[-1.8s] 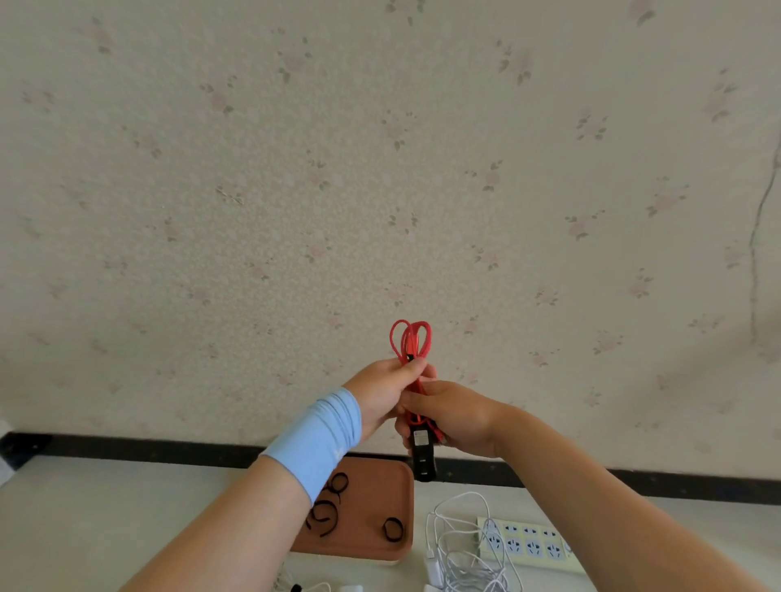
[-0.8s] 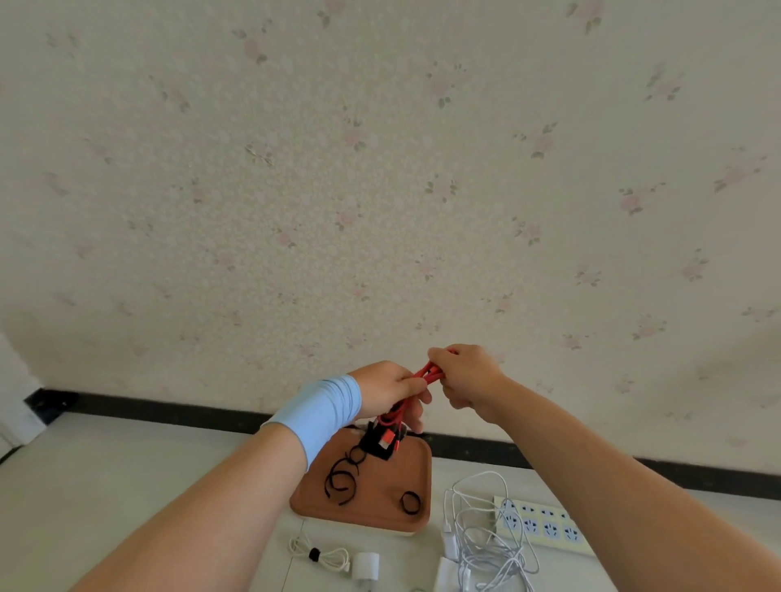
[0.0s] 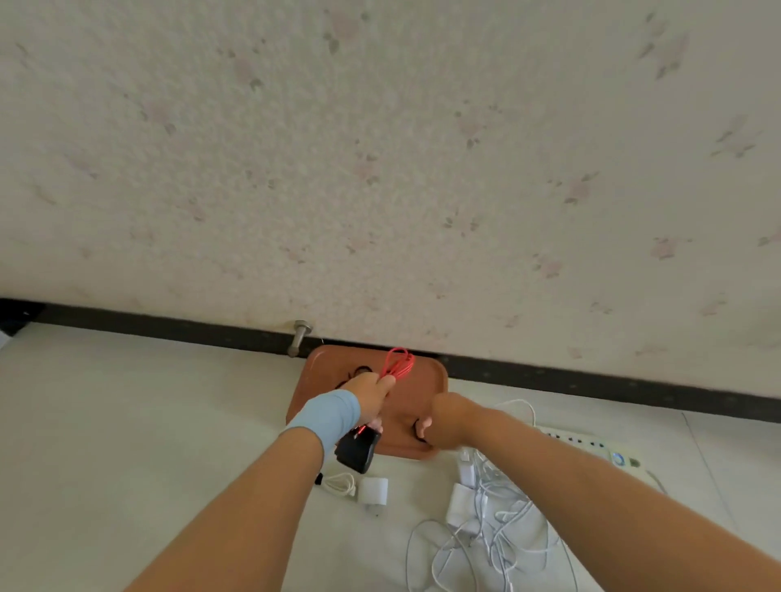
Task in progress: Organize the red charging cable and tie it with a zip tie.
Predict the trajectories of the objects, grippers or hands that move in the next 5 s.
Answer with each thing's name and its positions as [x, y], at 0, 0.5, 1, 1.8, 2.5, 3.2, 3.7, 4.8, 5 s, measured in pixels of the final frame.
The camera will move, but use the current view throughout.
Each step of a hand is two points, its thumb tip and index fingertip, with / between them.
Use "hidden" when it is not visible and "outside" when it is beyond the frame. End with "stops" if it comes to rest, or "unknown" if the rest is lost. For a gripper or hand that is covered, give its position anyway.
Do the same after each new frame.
red charging cable with black charger: [376, 403] [369, 407] [393, 350] [500, 247] [494, 223] [514, 282] [497, 281] [447, 278] [459, 248]
black cable tie: [420, 430] [408, 421] [440, 365] outside outside [715, 256] [676, 250] [596, 173] [626, 119]
left hand: [391, 380]/[389, 400] [380, 400]/[375, 400] [412, 321]/[415, 341] [525, 223]/[551, 235] [500, 149]/[514, 202] [557, 241]/[541, 280] [548, 225]/[522, 269] [461, 203]/[469, 252] [451, 182]/[466, 225]
right hand: [424, 424]/[435, 431] [415, 433]/[406, 431] [423, 335]/[417, 312] [549, 215]/[543, 214] [548, 208]/[540, 228] [561, 274]/[545, 272] [534, 262]/[522, 243] [506, 244]/[483, 239] [507, 227]/[491, 220]

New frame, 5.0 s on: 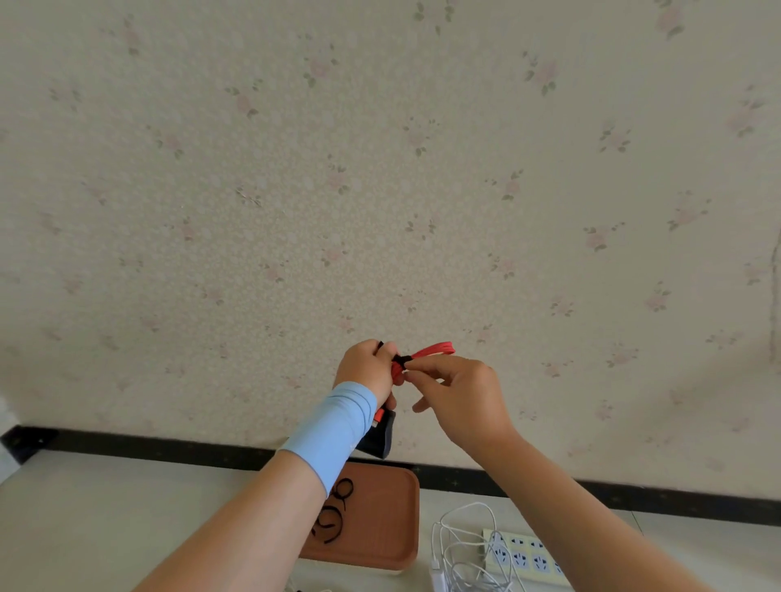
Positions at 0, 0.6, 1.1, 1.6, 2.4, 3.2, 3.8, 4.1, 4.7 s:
red charging cable with black charger: [393, 381] [407, 368] [407, 367] [410, 362] [399, 425] [394, 410] [401, 400] [409, 374] [396, 392]
black cable tie: [400, 360] [419, 350] [419, 357] [416, 354] [410, 410] [414, 392] [409, 384] [407, 350] [379, 373]
left hand: [387, 345]/[396, 368] [411, 337]/[422, 365] [417, 336]/[419, 362] [412, 329]/[413, 353] [413, 396]/[408, 404] [417, 379]/[419, 389] [415, 389]/[418, 384] [410, 353]/[419, 360] [387, 379]/[361, 325]
right hand: [411, 372]/[403, 368] [420, 365]/[416, 368] [422, 370]/[423, 367] [418, 361]/[407, 365] [413, 414]/[412, 404] [416, 396]/[417, 386] [417, 384]/[426, 328] [411, 396]/[399, 380] [388, 403]/[392, 411]

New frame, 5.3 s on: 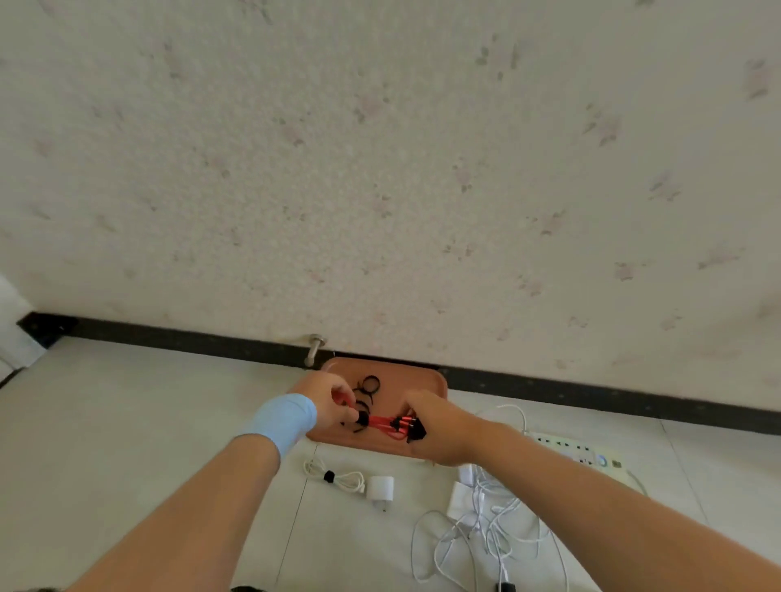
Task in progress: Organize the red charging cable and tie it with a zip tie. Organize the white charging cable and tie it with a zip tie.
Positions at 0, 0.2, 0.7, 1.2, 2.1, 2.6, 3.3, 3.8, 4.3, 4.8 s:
red charging cable with black charger: [382, 424] [371, 468] [367, 484] [367, 489] [386, 499] stops
black cable tie: [362, 419] [355, 468] [353, 487] [354, 495] stops
white 90W charger with cable: [466, 474] [466, 474] [466, 474] [466, 474] [464, 472] [456, 461] [490, 370] [510, 298] [465, 352] [503, 324]
left hand: [359, 418]/[357, 408] [345, 468]/[344, 461] [344, 488]/[338, 484] [332, 489]/[341, 480] [463, 450]/[454, 443] [456, 424]/[455, 440] [539, 310]/[526, 328] [513, 192]/[505, 226] [555, 278]/[527, 267] [548, 223]/[557, 244]
right hand: [409, 442]/[401, 422] [406, 484]/[391, 471] [390, 498]/[385, 495] [395, 499]/[381, 484] [483, 449]/[469, 438] [497, 432]/[484, 431] [522, 350]/[518, 359] [519, 321]/[513, 338] [589, 215]/[554, 208] [552, 263]/[535, 249]

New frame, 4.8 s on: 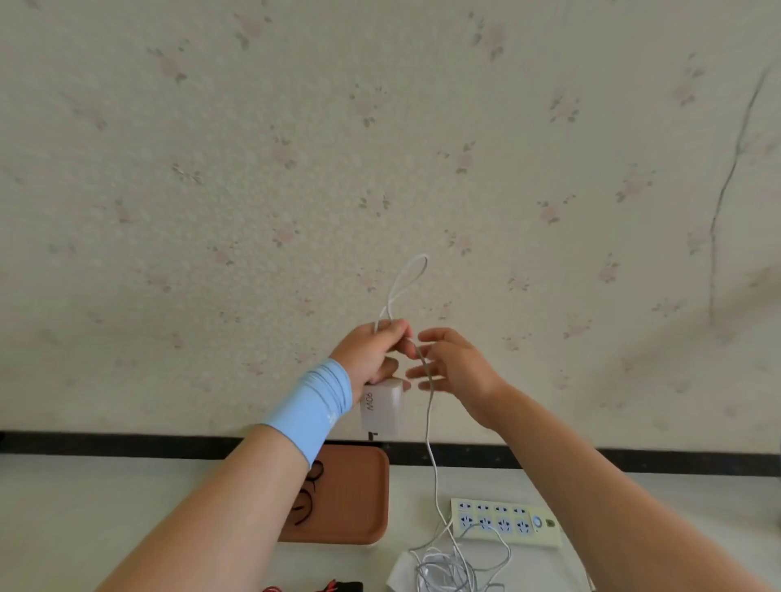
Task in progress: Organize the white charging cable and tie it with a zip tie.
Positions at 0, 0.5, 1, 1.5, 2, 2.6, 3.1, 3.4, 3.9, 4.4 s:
white 90W charger with cable: [381, 406] [360, 397] [383, 448] [377, 406] [370, 400] [387, 399] [368, 362] [368, 369] [352, 424] [380, 421]
left hand: [409, 324]/[417, 339] [364, 299]/[377, 317] [439, 376]/[444, 394] [395, 317]/[411, 342] [402, 312]/[409, 312] [396, 317]/[413, 331] [345, 283]/[366, 280] [355, 282]/[378, 279] [396, 355]/[395, 347] [421, 346]/[428, 359]
right hand: [424, 351]/[412, 340] [420, 347]/[409, 357] [428, 307]/[434, 318] [415, 413]/[396, 398] [432, 328]/[429, 324] [427, 353]/[422, 344] [409, 372]/[412, 351] [377, 391]/[378, 382] [429, 328]/[414, 345] [437, 340]/[430, 320]

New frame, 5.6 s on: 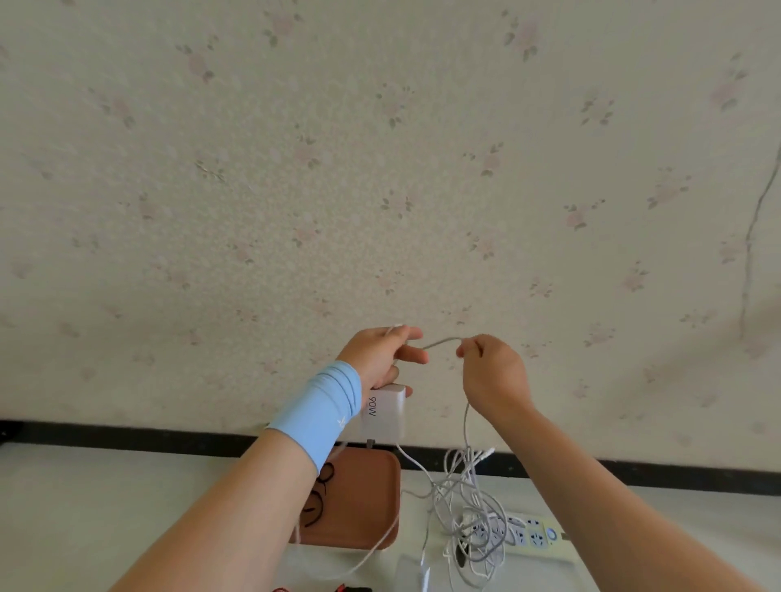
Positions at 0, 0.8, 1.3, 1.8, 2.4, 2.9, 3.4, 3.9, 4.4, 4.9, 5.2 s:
white 90W charger with cable: [382, 415] [403, 428] [405, 410] [384, 434] [393, 448] [408, 452] [400, 469] [389, 476] [396, 470] [393, 454] [417, 436]
plain white charger with cable: [411, 576] [415, 551] [415, 533] [427, 527] [422, 564] [433, 556] [440, 557] [438, 553] [439, 554] [434, 563] [438, 568]
black charger with white cable: [463, 553] [423, 521] [461, 511] [393, 522] [387, 502] [469, 542] [408, 507] [491, 517] [474, 523] [466, 516] [464, 516]
left hand: [407, 331]/[422, 334] [428, 342]/[432, 362] [416, 319]/[423, 338] [443, 355]/[442, 360] [433, 379]/[440, 392] [440, 388]/[450, 398] [450, 424]/[463, 425] [445, 441]/[435, 449] [455, 416]/[435, 434] [448, 412]/[438, 404] [467, 357]/[455, 382]
right hand: [473, 337]/[458, 350] [416, 437]/[413, 438] [445, 433]/[451, 438] [439, 375]/[446, 400] [415, 441]/[426, 430] [431, 429]/[449, 442] [449, 407]/[467, 432] [473, 384]/[471, 393] [470, 363]/[471, 394] [472, 368]/[462, 392] [460, 386]/[447, 395]

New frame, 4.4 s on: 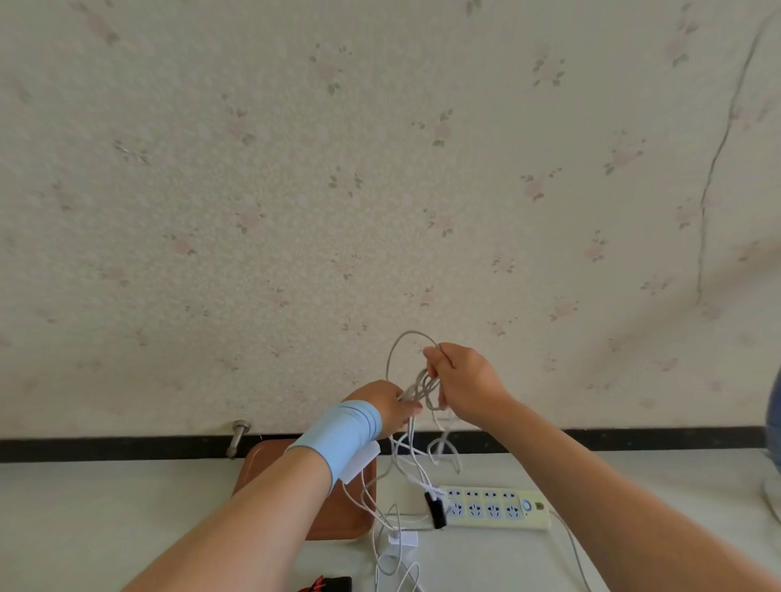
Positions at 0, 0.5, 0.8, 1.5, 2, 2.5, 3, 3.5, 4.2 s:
white 90W charger with cable: [359, 461] [356, 446] [377, 425] [352, 385] [330, 411] [335, 404] [357, 407] [370, 414] [430, 389]
plain white charger with cable: [402, 546] [395, 555] [397, 563] stops
black charger with white cable: [436, 510] [428, 504] [424, 506] [422, 508] [426, 541] stops
left hand: [420, 400]/[400, 421] [412, 398]/[401, 390] [425, 340]/[414, 367] [354, 299]/[357, 310] [362, 328]/[363, 344] [341, 328]/[349, 334] [348, 339]/[359, 342] [360, 346]/[369, 340] [357, 348]/[338, 379]
right hand: [430, 346]/[432, 377] [433, 351]/[424, 376] [421, 370]/[407, 381] [423, 432]/[421, 443] [375, 383]/[351, 383] [378, 404]/[373, 409] [374, 344]/[358, 367] [354, 354]/[344, 376] [423, 327]/[417, 337]

